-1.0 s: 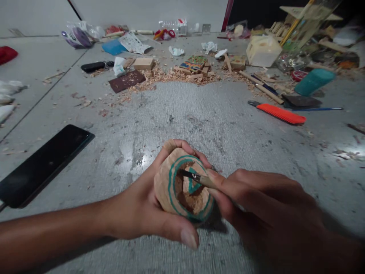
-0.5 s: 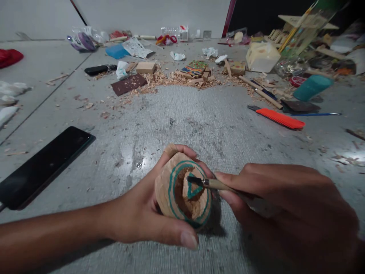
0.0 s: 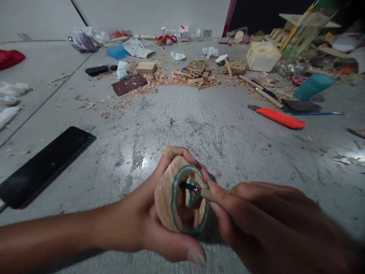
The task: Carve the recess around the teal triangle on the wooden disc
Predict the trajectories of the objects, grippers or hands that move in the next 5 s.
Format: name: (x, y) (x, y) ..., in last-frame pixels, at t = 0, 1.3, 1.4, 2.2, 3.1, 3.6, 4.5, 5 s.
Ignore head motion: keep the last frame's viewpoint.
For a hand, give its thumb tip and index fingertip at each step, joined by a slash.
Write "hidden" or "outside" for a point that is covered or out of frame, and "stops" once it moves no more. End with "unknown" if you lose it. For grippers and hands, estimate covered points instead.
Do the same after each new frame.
wooden disc with teal triangle: (181, 196) (154, 131) (158, 142) (174, 180) (162, 171) (167, 172) (175, 173) (180, 184)
wood-handled carving chisel: (212, 197) (247, 148) (245, 151) (215, 177) (245, 150) (241, 152) (226, 176) (226, 172)
left hand: outside/(194, 168) (177, 145)/(182, 104) (162, 121)/(188, 113) (181, 155)/(198, 146) (178, 194)/(206, 140) unknown
right hand: (221, 206)/(213, 206) (246, 155)/(239, 145) (245, 152)/(233, 147) (225, 186)/(211, 177) (243, 156)/(237, 148) (244, 156)/(233, 153) (229, 176)/(218, 172) (231, 175)/(221, 168)

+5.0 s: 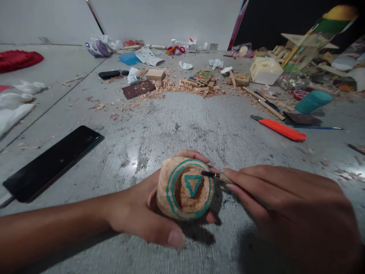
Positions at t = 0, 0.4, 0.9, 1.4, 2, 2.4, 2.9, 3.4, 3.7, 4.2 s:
wooden disc with teal triangle: (186, 188) (186, 190) (186, 194) (189, 209) (183, 195) (183, 197) (184, 201) (184, 197) stops
wood-handled carving chisel: (229, 180) (227, 181) (224, 183) (221, 190) (229, 180) (225, 183) (222, 186) (230, 183) (227, 186) (225, 186)
left hand: (188, 255)/(207, 168) (199, 247)/(210, 173) (206, 248)/(221, 205) (204, 266)/(231, 233) (196, 251)/(212, 187) (200, 254)/(210, 183) outside/(214, 230) (194, 257)/(216, 193) (198, 259)/(210, 189) (188, 264)/(208, 220)
right hand: (235, 182)/(224, 175) (234, 183)/(222, 178) (232, 186)/(218, 179) (227, 188)/(213, 187) (237, 181)/(225, 175) (230, 184)/(220, 179) (229, 190)/(217, 185) (236, 183)/(227, 180) (233, 188)/(224, 184) (234, 191)/(226, 194)

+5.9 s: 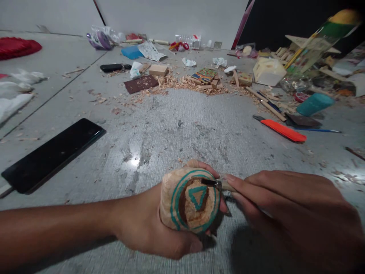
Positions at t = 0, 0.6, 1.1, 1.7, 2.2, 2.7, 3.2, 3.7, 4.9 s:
wooden disc with teal triangle: (191, 200) (192, 206) (190, 201) (206, 198) (203, 198) (203, 199) (203, 194) stops
wood-handled carving chisel: (231, 187) (224, 193) (241, 183) (240, 173) (228, 187) (231, 191) (222, 183) (231, 184) (224, 183)
left hand: (206, 264)/(224, 218) (200, 262)/(226, 230) outside/(219, 198) (210, 238)/(204, 174) (208, 234)/(197, 183) (205, 232)/(203, 183) (209, 231)/(205, 180) (207, 227)/(203, 179) (209, 232)/(205, 181)
right hand: (240, 194)/(226, 184) (229, 203)/(215, 190) (240, 184)/(232, 180) (247, 177)/(237, 174) (245, 192)/(231, 185) (243, 195)/(230, 187) (227, 182)/(237, 195) (249, 191)/(233, 190) (229, 186)/(231, 193)

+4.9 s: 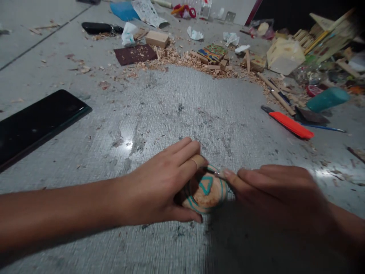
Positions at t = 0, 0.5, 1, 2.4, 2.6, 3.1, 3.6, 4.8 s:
wood-handled carving chisel: (226, 177) (239, 182) (234, 185) (234, 179) (232, 176) (236, 170) (236, 175) (234, 175)
left hand: (208, 227)/(206, 174) (207, 224)/(205, 172) (210, 227)/(204, 173) (208, 227)/(209, 172) (208, 227)/(211, 172) (208, 221)/(206, 170) (204, 222)/(207, 167) (205, 222)/(213, 169)
right hand: (233, 181)/(232, 187) (253, 186)/(242, 183) (261, 202)/(241, 198) (250, 187)/(235, 181) (243, 182)/(231, 178) (245, 177)/(232, 168) (255, 179)/(239, 177) (243, 179)/(231, 176)

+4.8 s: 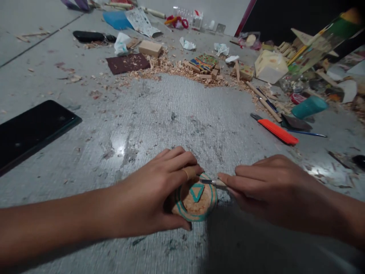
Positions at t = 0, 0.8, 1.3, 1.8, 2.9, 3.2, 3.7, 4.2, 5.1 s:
wooden disc with teal triangle: (195, 198) (191, 199) (193, 195) (194, 195) (194, 196) (194, 197) (194, 198) (167, 156) (204, 247)
wood-handled carving chisel: (224, 184) (227, 184) (221, 184) (223, 183) (219, 182) (219, 184) (216, 185) (260, 161) (284, 241)
left hand: (196, 235)/(204, 180) (193, 236)/(207, 173) (195, 232)/(193, 178) (196, 233)/(194, 183) (197, 237)/(198, 179) (196, 238)/(199, 180) (192, 236)/(196, 180) (153, 166)/(189, 152) outside/(217, 207)
right hand: (233, 189)/(222, 185) (238, 184)/(224, 180) (230, 187)/(224, 187) (230, 187)/(234, 195) (225, 186)/(221, 187) (221, 187)/(214, 186) (225, 186)/(213, 183) (254, 169)/(245, 162) (256, 221)/(255, 218)

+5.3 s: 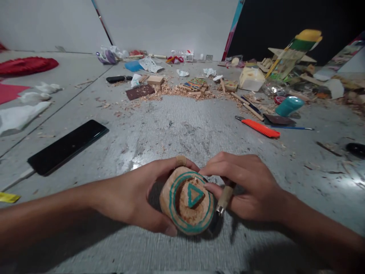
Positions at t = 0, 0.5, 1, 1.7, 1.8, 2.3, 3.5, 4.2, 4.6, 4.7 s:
wooden disc with teal triangle: (188, 200) (195, 205) (193, 198) (192, 194) (192, 194) (191, 195) (187, 195) stops
wood-handled carving chisel: (226, 196) (217, 192) (213, 171) (221, 167) (219, 168) (218, 173) (209, 181) (213, 185) (214, 181) (210, 179)
left hand: (178, 244)/(198, 181) (186, 242)/(203, 190) (190, 230)/(198, 188) (176, 209)/(202, 164) (178, 210)/(199, 168) (174, 196)/(201, 174) (177, 216)/(201, 176) stops
right hand: (209, 186)/(202, 181) (204, 184)/(205, 187) (200, 175)/(203, 179) (220, 170)/(219, 171) (219, 170)/(218, 170) (218, 170)/(216, 174) (223, 179)/(225, 193) (219, 180)/(218, 184) (224, 172)/(230, 186) (219, 174)/(230, 191)

